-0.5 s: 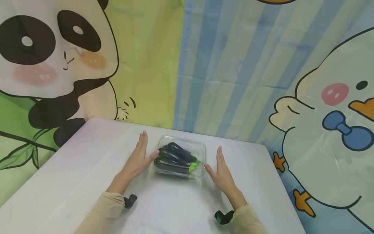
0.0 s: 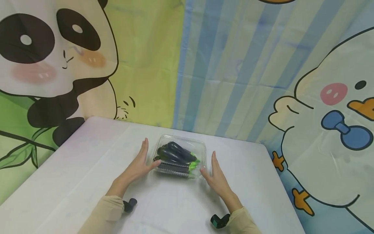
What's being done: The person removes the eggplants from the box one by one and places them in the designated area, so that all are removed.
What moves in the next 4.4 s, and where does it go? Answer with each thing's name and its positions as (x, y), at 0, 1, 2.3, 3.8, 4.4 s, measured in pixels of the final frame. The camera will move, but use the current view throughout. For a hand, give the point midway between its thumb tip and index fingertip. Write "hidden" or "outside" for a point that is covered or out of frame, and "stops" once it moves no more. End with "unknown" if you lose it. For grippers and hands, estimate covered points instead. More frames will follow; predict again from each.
left hand: (151, 150) (157, 160) stops
right hand: (207, 161) (199, 167) (201, 167) (203, 165) (198, 166)

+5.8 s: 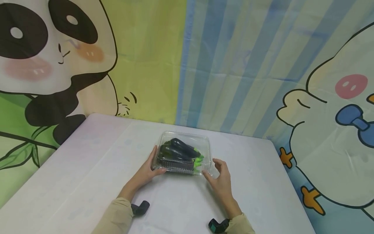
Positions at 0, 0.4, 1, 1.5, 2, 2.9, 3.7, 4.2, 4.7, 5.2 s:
right hand: (207, 167) (208, 172) (207, 171) (199, 172) (197, 171) (191, 171) (185, 170) stops

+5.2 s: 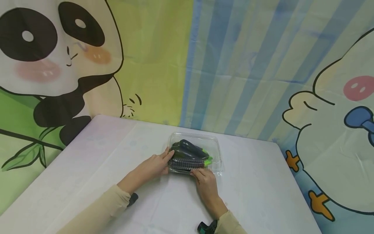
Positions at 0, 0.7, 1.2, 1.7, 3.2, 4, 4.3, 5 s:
clear plastic clamshell box: (194, 155) (193, 154) (194, 154) (195, 153) (195, 149) stops
left hand: (168, 159) (167, 158) (167, 157) (168, 156) (169, 122) (170, 128) (171, 130) (171, 131)

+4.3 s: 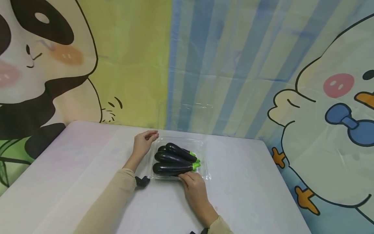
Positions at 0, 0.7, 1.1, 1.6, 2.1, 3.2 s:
left hand: (155, 134) (156, 134) (155, 136) (153, 142) (154, 160) (153, 162)
right hand: (177, 178) (177, 177) (178, 177) (178, 176) (179, 176) (197, 173)

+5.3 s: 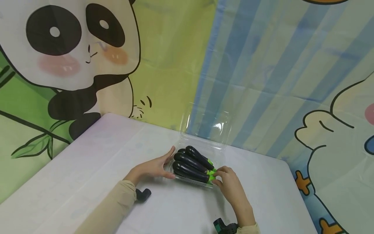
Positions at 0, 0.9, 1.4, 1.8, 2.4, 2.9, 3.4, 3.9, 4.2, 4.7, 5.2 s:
dark purple eggplant with green stem: (191, 170) (189, 171) (189, 170) (189, 170) (185, 170) (186, 170) (190, 169) (205, 166) (212, 165) (228, 161) (239, 160)
right hand: (212, 181) (208, 177) (208, 176) (207, 176) (202, 177) (203, 176) (209, 174) (223, 171) (230, 171) (244, 168) (254, 168)

